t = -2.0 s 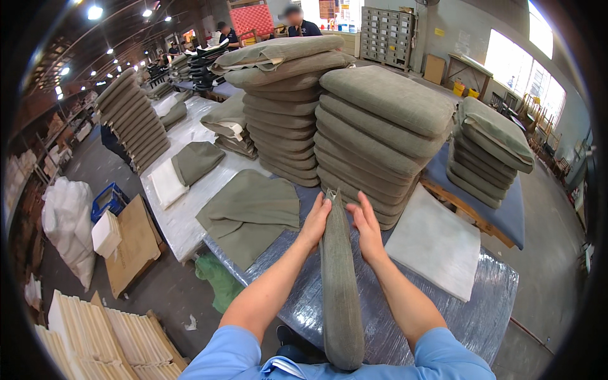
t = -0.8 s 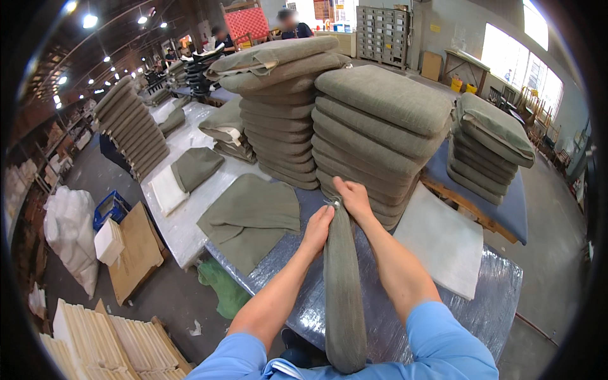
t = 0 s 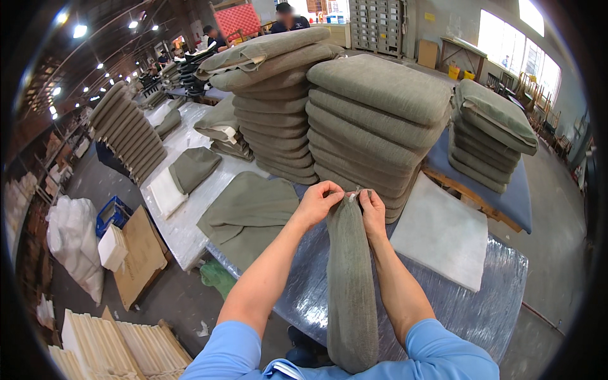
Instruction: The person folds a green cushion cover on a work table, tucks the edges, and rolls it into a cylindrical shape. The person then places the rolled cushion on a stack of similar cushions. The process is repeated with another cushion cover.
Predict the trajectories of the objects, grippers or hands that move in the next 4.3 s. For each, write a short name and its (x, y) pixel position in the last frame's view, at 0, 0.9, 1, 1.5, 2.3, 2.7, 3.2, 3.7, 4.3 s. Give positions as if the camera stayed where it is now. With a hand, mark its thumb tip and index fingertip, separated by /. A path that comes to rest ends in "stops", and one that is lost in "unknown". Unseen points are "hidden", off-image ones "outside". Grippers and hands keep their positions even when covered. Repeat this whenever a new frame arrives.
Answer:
green fabric-covered cushion: (351, 278) (346, 283) (345, 282) (352, 278) (324, 266) (335, 248) (305, 258) (285, 249) (275, 268)
left hand: (343, 194)/(343, 193) (332, 163)/(334, 170) (332, 163)/(335, 171) (360, 199)/(350, 203) (306, 196)/(306, 201) (268, 199)/(272, 204) (240, 249)/(249, 249) (232, 227)/(240, 217) (202, 252)/(217, 246)
right hand: (362, 189)/(353, 192) (347, 196)/(344, 207) (347, 195)/(344, 207) (361, 180)/(359, 192) (373, 266)/(368, 252) (375, 284)/(402, 250) (361, 247)/(364, 236) (307, 223)/(313, 224) (360, 246)/(337, 248)

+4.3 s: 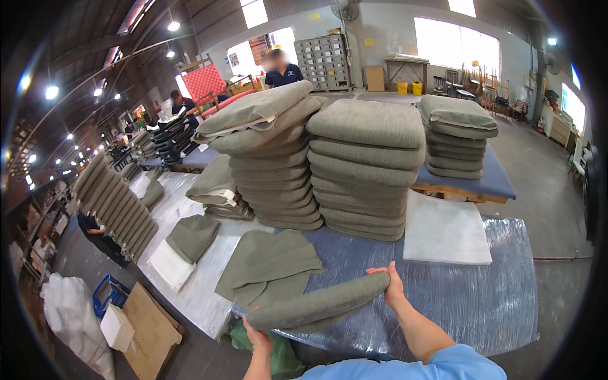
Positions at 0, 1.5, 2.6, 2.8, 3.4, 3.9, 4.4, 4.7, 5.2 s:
green fabric-covered cushion: (321, 306) (307, 296) (307, 291) (311, 289) (307, 287) (304, 288) (328, 289) (333, 263) (337, 263)
left hand: (240, 314)/(253, 304) (308, 344)/(280, 316) (315, 324)/(292, 298) (320, 319)/(299, 291) (316, 319)/(295, 290) (312, 317)/(299, 292) (323, 304)/(314, 283) (326, 278)/(316, 255) (333, 268)/(322, 252)
right hand: (389, 260)/(369, 270) (308, 259)/(302, 260) (316, 262)/(308, 249) (326, 278)/(313, 262) (323, 284)/(313, 266) (320, 292)/(310, 274) (337, 260)/(328, 250) (343, 234)/(333, 224) (343, 243)/(338, 238)

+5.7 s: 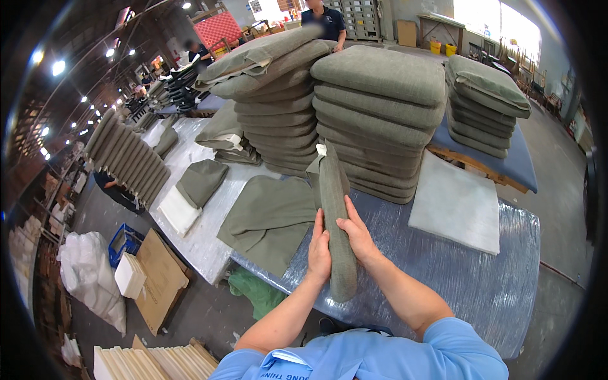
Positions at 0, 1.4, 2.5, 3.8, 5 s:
left hand: (323, 233)/(319, 210) (330, 249)/(324, 230) (315, 201)/(316, 189) (310, 143)/(312, 139) (305, 142)/(325, 151)
right hand: (338, 219)/(343, 198) (359, 248)/(352, 222) (349, 203)/(345, 186) (344, 142)/(339, 141) (323, 142)/(328, 132)

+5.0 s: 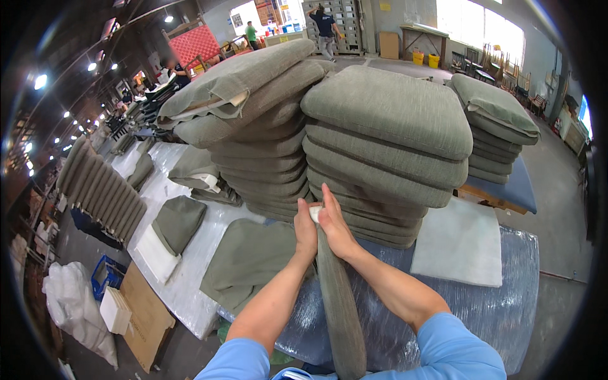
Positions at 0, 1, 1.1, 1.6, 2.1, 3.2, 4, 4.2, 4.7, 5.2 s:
green fabric-covered cushion: (337, 290) (347, 292) (348, 291) (343, 291) (343, 292) (340, 291) (343, 301) (346, 305) (352, 312) (332, 308)
left hand: (300, 199)/(324, 205) (314, 206)/(331, 205) (314, 205)/(330, 205) (311, 233)/(314, 221) (316, 249)/(314, 230) (330, 300)/(323, 272) (343, 338)/(334, 303) (339, 339)/(334, 307) (338, 337)/(332, 304) (339, 363)/(310, 335)
right hand: (325, 207)/(329, 184) (352, 222)/(346, 199) (345, 223)/(344, 200) (362, 247)/(346, 221) (349, 271)/(344, 232) (363, 339)/(349, 285) (364, 378)/(367, 314) (387, 371)/(376, 315) (383, 366)/(380, 313) (350, 322)/(337, 291)

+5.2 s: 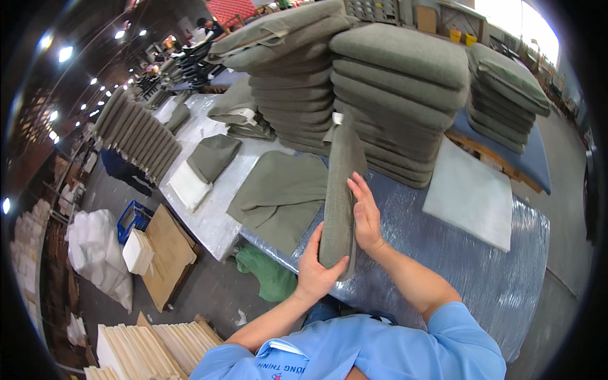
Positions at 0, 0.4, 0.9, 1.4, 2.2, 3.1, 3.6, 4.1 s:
green fabric-covered cushion: (341, 195) (315, 201) (291, 196) (290, 193) (302, 200) (305, 204) (301, 210) (299, 210)
left hand: (344, 259)/(320, 224) (287, 241)/(264, 215) (270, 219)/(249, 212) (260, 214)/(253, 218) (280, 240)/(271, 229) (275, 239)/(269, 233) (266, 242)/(269, 247) (289, 245)/(269, 227)
right hand: (355, 204)/(347, 181) (304, 233)/(285, 194) (284, 224)/(260, 200) (274, 218)/(268, 200) (278, 230)/(284, 220) (294, 236)/(285, 223) (284, 234)/(282, 223) (298, 245)/(281, 228)

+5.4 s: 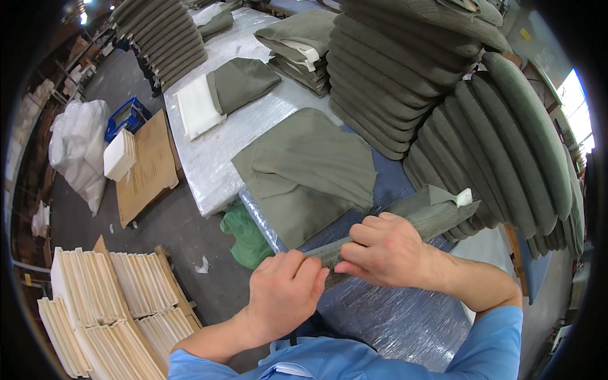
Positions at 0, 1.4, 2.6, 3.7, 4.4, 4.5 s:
green fabric-covered cushion: (371, 247) (389, 251) (383, 248) (398, 258) (385, 240) (382, 236)
left hand: (328, 271)/(322, 263) (358, 268)/(347, 265) (387, 260)/(365, 243) (395, 278)/(393, 235) (428, 198)/(449, 193) (428, 188)/(445, 186)
right hand: (340, 269)/(360, 258) (379, 272)/(384, 253) (382, 221)/(396, 227) (486, 218)/(484, 212) (481, 205)/(461, 217) (481, 202)/(460, 214)

